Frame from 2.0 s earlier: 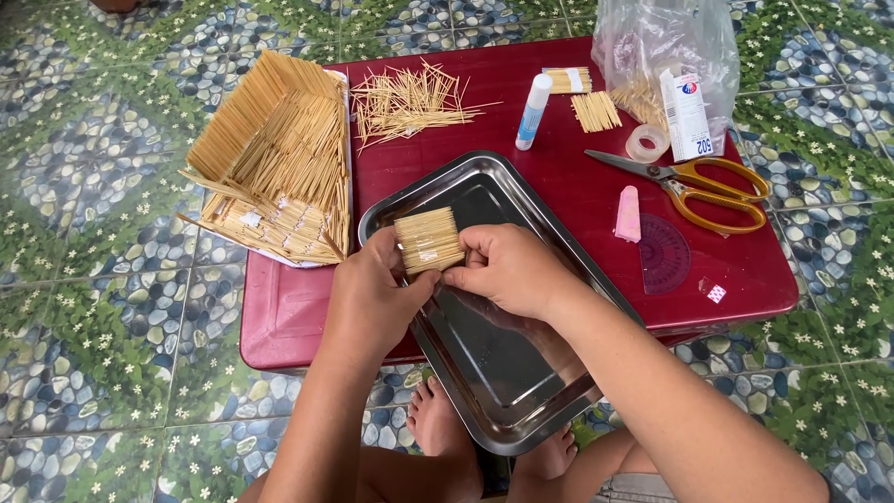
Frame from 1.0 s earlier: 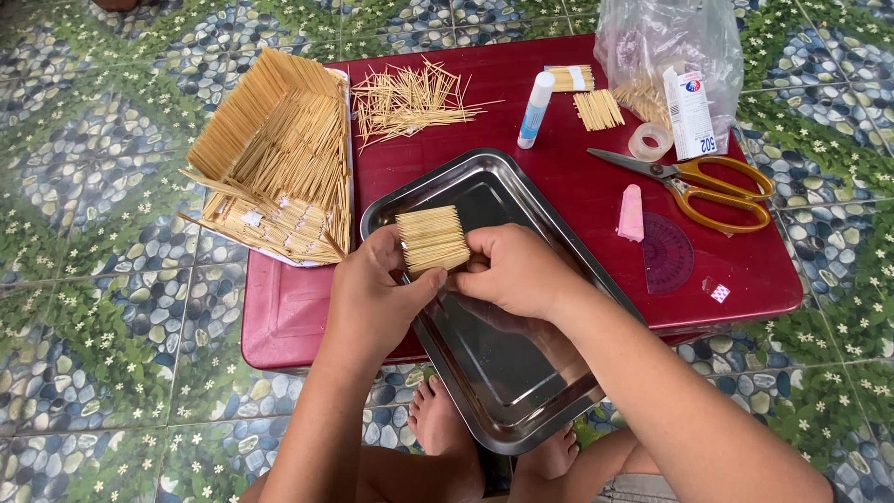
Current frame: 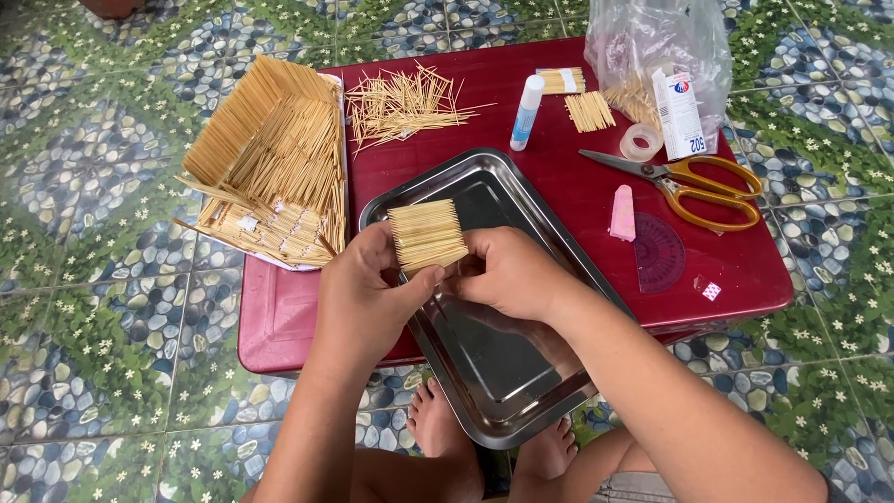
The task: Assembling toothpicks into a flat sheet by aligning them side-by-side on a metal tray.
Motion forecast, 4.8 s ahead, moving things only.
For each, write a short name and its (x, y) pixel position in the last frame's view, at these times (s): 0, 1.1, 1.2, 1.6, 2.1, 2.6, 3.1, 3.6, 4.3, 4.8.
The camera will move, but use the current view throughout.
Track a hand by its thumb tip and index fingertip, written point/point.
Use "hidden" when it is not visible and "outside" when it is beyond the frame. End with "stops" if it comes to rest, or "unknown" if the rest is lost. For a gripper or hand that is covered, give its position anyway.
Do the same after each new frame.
taped toothpick sheet: (427, 235) (433, 237) (434, 238) (439, 242) (454, 333) (477, 332) (491, 315) (493, 309) (490, 305) (497, 307)
left hand: (452, 272)/(429, 232) (442, 273)/(414, 255) (444, 273)/(415, 256) (454, 275)/(426, 260) (443, 305)/(450, 310) (477, 329)/(477, 302) (502, 336)/(504, 309) (524, 369)/(510, 291) (513, 372)/(504, 298) (514, 401)/(522, 292)
right hand: (435, 288)/(442, 283) (475, 259)/(458, 302) (477, 259)/(462, 294) (482, 255)/(478, 276) (498, 278)/(514, 291) (514, 275)/(521, 287) (523, 267)/(523, 277) (523, 259)/(535, 285) stops

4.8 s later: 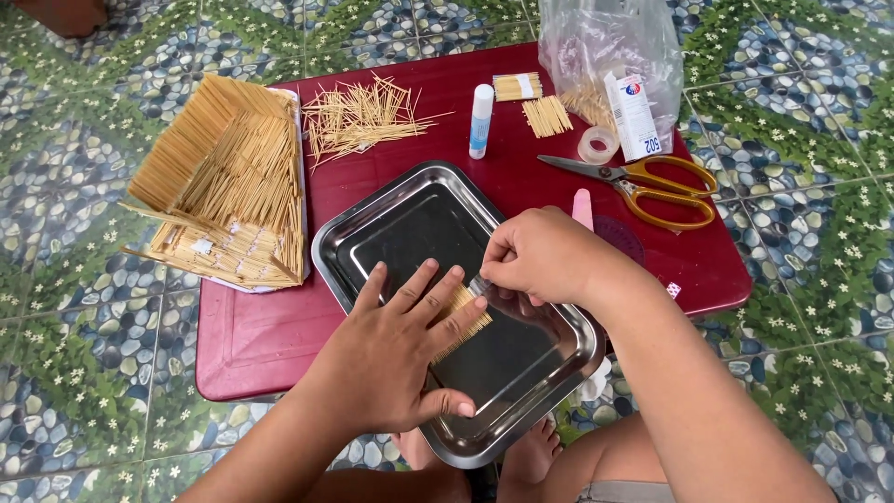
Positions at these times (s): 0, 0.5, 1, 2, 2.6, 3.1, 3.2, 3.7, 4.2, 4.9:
left hand: (478, 415)/(484, 302) (479, 422)/(488, 304) (478, 422)/(492, 309) (478, 423)/(491, 311) (479, 422)/(493, 309) (480, 423)/(488, 312) (480, 423)/(489, 314) (480, 421)/(482, 319) (421, 353)/(418, 346) (423, 341)/(433, 333)
right hand: (486, 265)/(495, 292) (471, 265)/(479, 299) (465, 270)/(479, 314) (463, 293)/(454, 314) (497, 307)/(472, 309) (482, 317)/(468, 317) (484, 317)/(462, 314) (486, 321)/(467, 340) (488, 326)/(447, 314) (483, 321)/(469, 318)

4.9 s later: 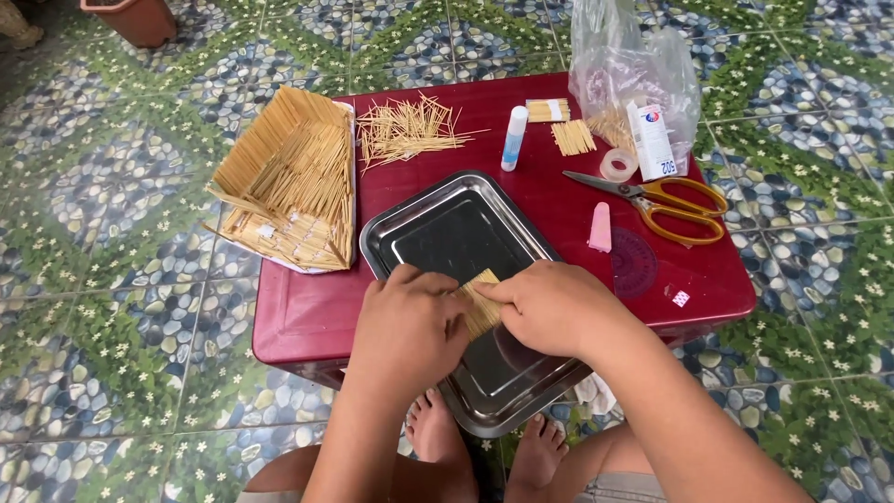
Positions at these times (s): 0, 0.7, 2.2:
taped toothpick sheet: (478, 305) (475, 303) (464, 281)
left hand: (454, 323)/(463, 318) (457, 328)/(449, 334) (458, 289)/(453, 286)
right hand: (510, 304)/(496, 305) (506, 302)/(483, 302) (476, 275)/(482, 283)

